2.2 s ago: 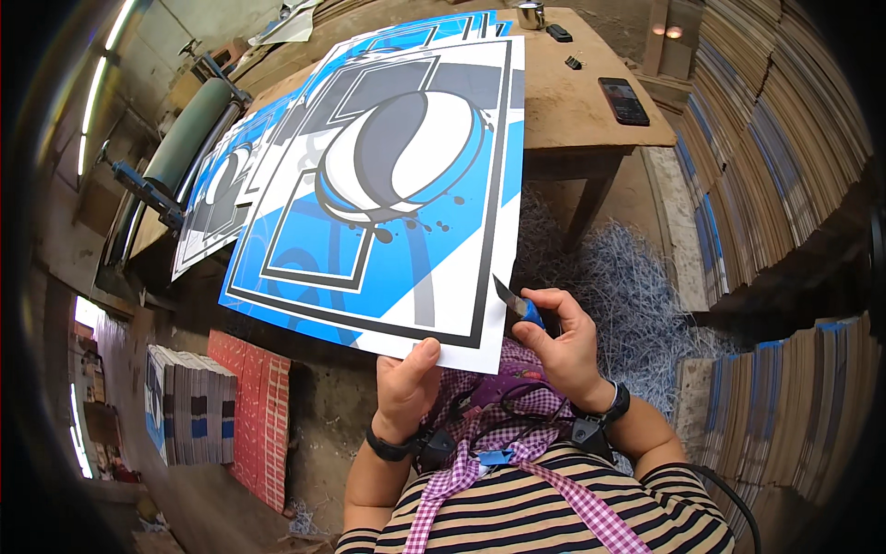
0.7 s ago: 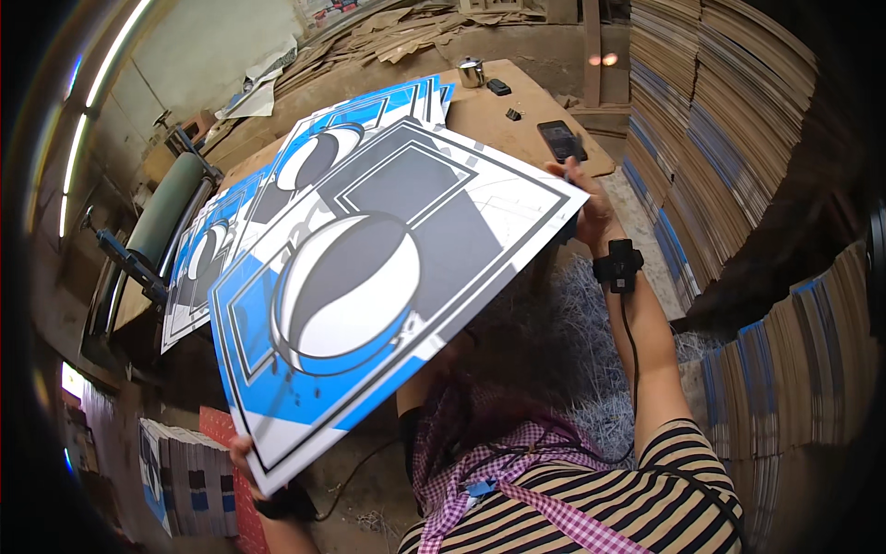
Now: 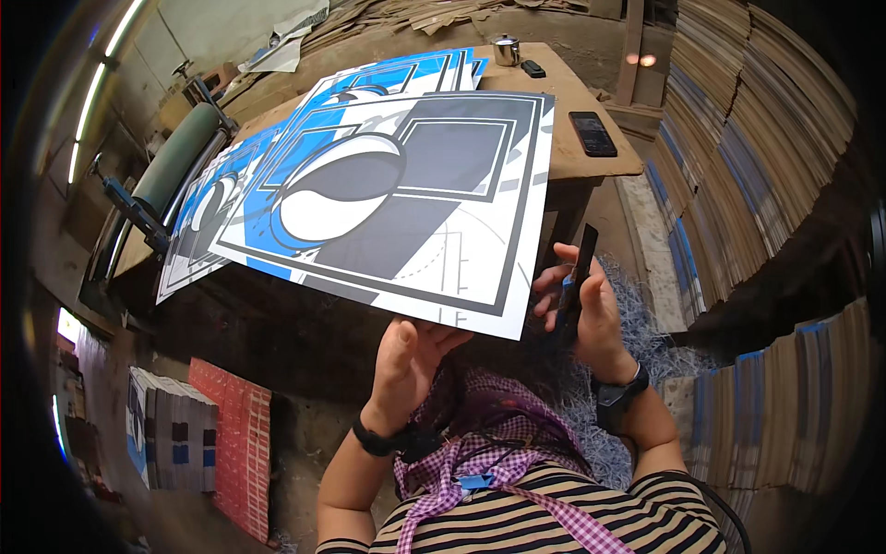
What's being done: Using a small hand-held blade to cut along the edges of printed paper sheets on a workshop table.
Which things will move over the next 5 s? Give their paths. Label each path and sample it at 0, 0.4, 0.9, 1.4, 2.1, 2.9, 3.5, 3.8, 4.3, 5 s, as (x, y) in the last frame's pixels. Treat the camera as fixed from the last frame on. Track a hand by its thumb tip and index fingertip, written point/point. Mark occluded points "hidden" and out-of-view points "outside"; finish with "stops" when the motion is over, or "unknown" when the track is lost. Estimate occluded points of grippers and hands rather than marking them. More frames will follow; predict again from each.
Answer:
blue and grey basketball-print sheet: (371, 194) (386, 188) (387, 188) (391, 187) (393, 184) (391, 183) (389, 185) (388, 182) (384, 188) (351, 187)
small blue-handled knife: (577, 281) (553, 275) (543, 283) (533, 298) (555, 302) (533, 312) (549, 244) (561, 212) (588, 169) (612, 203)
left hand: (402, 328)/(441, 286) (441, 301)/(454, 277) (445, 304)/(451, 271) (445, 301)/(454, 276) (474, 316)/(476, 290) (477, 325)/(478, 295) (469, 342)/(462, 298) (459, 352)/(451, 305) (436, 374)/(434, 328) (282, 337)/(320, 303)
right hand: (598, 279)/(560, 247) (556, 275)/(539, 282) (546, 287)/(530, 305) (537, 302)/(526, 327) (547, 314)/(548, 290) (521, 326)/(534, 302) (537, 255)/(546, 239) (549, 216)/(557, 207) (577, 166)/(582, 166) (618, 174)/(593, 171)

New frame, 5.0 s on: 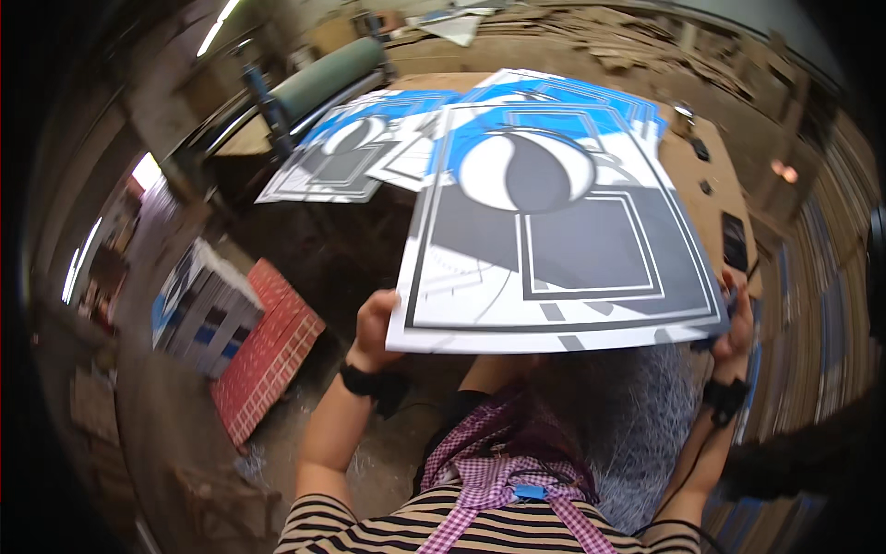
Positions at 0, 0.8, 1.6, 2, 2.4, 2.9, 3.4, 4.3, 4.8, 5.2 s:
blue and grey basketball-print sheet: (533, 194) (507, 180) (286, 132) (314, 169) (328, 158) (337, 148) stops
blue and grey basketball-print sheet: (533, 97) (533, 97) (533, 97) (533, 97) (529, 134) (523, 134) (527, 143) (528, 167) (521, 169) (519, 168)
small blue-handled knife: (728, 307) (691, 351) (705, 352) (674, 317) (658, 316) (633, 290) (654, 277) (645, 365) (639, 304) (633, 310)
left hand: (398, 301)/(448, 285) (523, 298)/(539, 282) (245, 212)/(249, 204) (281, 232)/(283, 223) (312, 209)/(313, 209) (393, 171)/(387, 143) (445, 201)/(430, 169) (532, 392)/(560, 354) (556, 328)/(568, 312) (556, 330)/(566, 309)
right hand: (744, 284)/(724, 271) (708, 313)/(688, 297) (697, 345)/(711, 328) (678, 282)/(675, 283) (656, 284)/(656, 282) (621, 280)/(626, 275) (636, 263)/(635, 273) (631, 362)/(624, 352) (647, 295)/(628, 311) (640, 298)/(620, 318)

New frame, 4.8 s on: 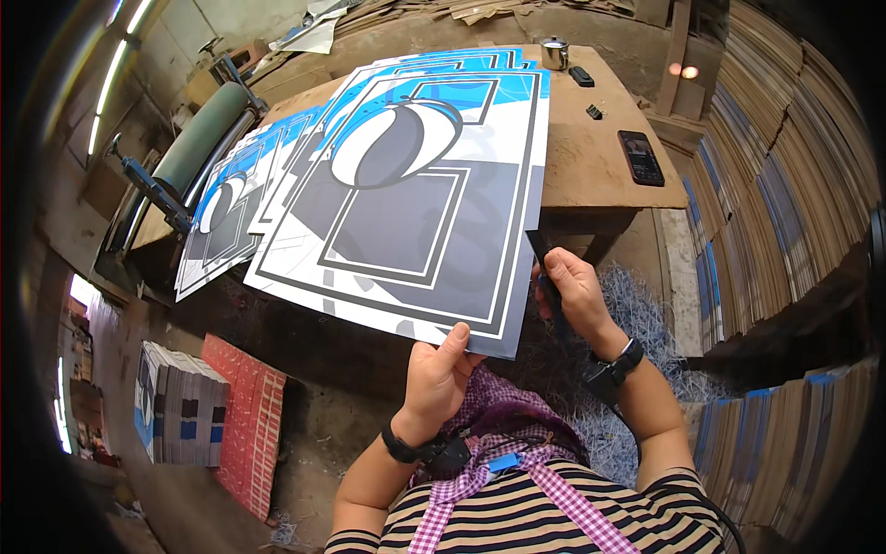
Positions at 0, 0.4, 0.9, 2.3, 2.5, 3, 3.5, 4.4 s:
blue and grey basketball-print sheet: (396, 163) (395, 163) (393, 164) (394, 168) (394, 168) (405, 181) (403, 209) (413, 172)
small blue-handled knife: (545, 266) (540, 274) (530, 326) (538, 309) (536, 306) (563, 253) (627, 212) (630, 295)
left hand: (458, 324)/(470, 300) (460, 325)/(466, 298) (457, 327)/(465, 303) (464, 345)/(466, 318) (456, 351)/(460, 320) (417, 405)/(421, 355) (356, 456)/(362, 400) (215, 315)/(246, 284)
right hand: (551, 255)/(537, 275) (543, 260)/(531, 285) (528, 317)/(526, 340) (525, 321)/(538, 300) (525, 317)/(539, 297) (548, 258)/(563, 247) (618, 206)/(625, 205) (594, 305)/(609, 264)

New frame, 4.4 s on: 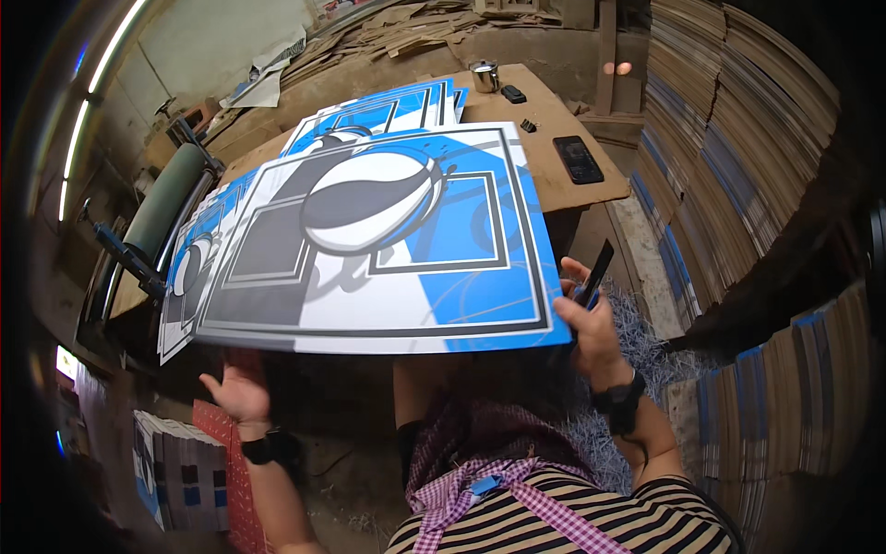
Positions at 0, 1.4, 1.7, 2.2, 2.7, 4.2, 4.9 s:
blue and grey basketball-print sheet: (368, 211) (415, 197) (416, 197) (419, 198) (413, 200) (413, 226) (359, 240)
small blue-handled knife: (590, 287) (545, 322) (535, 360) (555, 374) (542, 335) (601, 206) (496, 299)
left hand: (200, 371)/(225, 338) (459, 359)/(463, 335) (455, 359)/(460, 334) (454, 361)/(461, 331) (474, 368)/(475, 334) (346, 443)/(351, 393) (381, 399)/(411, 354)
right hand: (557, 302)/(565, 262) (544, 326)/(536, 343) (536, 369)/(530, 380) (573, 363)/(532, 371) (532, 353)/(546, 325) (607, 202)/(595, 207) (497, 300)/(487, 303)

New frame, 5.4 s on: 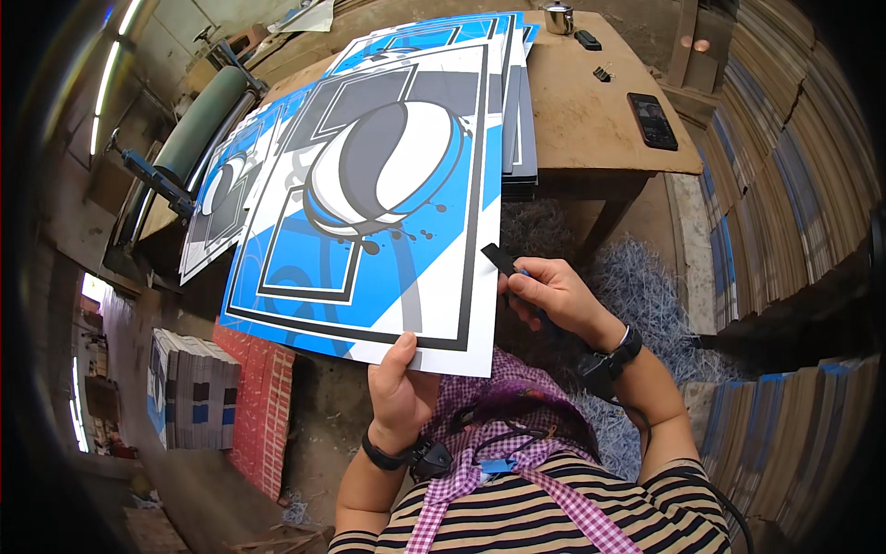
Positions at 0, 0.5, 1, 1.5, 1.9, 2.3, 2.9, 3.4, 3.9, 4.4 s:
blue and grey basketball-print sheet: (381, 180) (380, 184) (382, 190) (380, 199) (386, 212) (393, 244) (383, 264) (354, 198) (378, 157) (388, 153)
small blue-handled knife: (512, 271) (506, 342) (531, 318) (515, 338) (525, 300) (583, 210) (632, 186) (636, 223) (582, 292) (551, 274)
left hand: (404, 336)/(424, 304) (401, 341)/(418, 310) (422, 356)/(425, 308) (421, 381)/(430, 329) (406, 414)/(418, 358) (354, 457)/(369, 402) (312, 468)/(327, 415) (204, 347)/(224, 314) (398, 296)/(442, 263) (440, 281)/(458, 253)
right hand: (513, 278)/(501, 294) (505, 360)/(501, 362) (547, 330)/(524, 308) (507, 361)/(524, 325) (516, 320)/(534, 291) (566, 209)/(580, 196) (648, 140)/(637, 156) (610, 219)/(606, 207) (579, 296)/(560, 261) (551, 273)/(535, 281)

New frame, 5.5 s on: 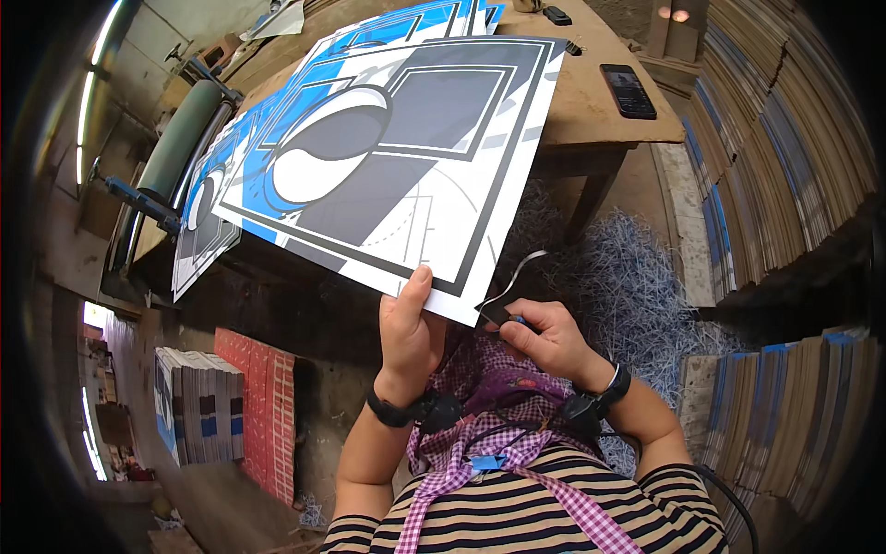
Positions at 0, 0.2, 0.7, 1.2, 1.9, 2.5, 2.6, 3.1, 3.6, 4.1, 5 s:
blue and grey basketball-print sheet: (356, 150) (355, 150) (355, 151) (351, 154) (349, 174) (344, 202) (339, 200) (330, 167) (347, 157) (144, 239) (200, 220)
small blue-handled knife: (504, 320) (505, 325) (503, 333) (523, 272) (563, 203) (628, 170) (646, 164) (583, 244) (591, 247) (596, 249) (591, 259)
left hand: (416, 270)/(435, 243) (420, 271)/(438, 241) (421, 279)/(438, 236) (441, 296)/(445, 248) (425, 360)/(430, 307) (363, 428)/(371, 365) (337, 423)/(353, 363) (348, 376)/(380, 329) (357, 328)/(370, 308) (184, 326)/(189, 318) (199, 279)/(199, 273)
right hand: (503, 329)/(492, 329) (502, 335)/(492, 335) (517, 344)/(501, 338) (514, 291)/(532, 261) (549, 215)/(565, 198) (641, 137)/(625, 141) (647, 140)/(617, 141) (571, 256)/(549, 235) (602, 243)/(609, 223) (584, 257)/(591, 238) (577, 263)/(581, 259)

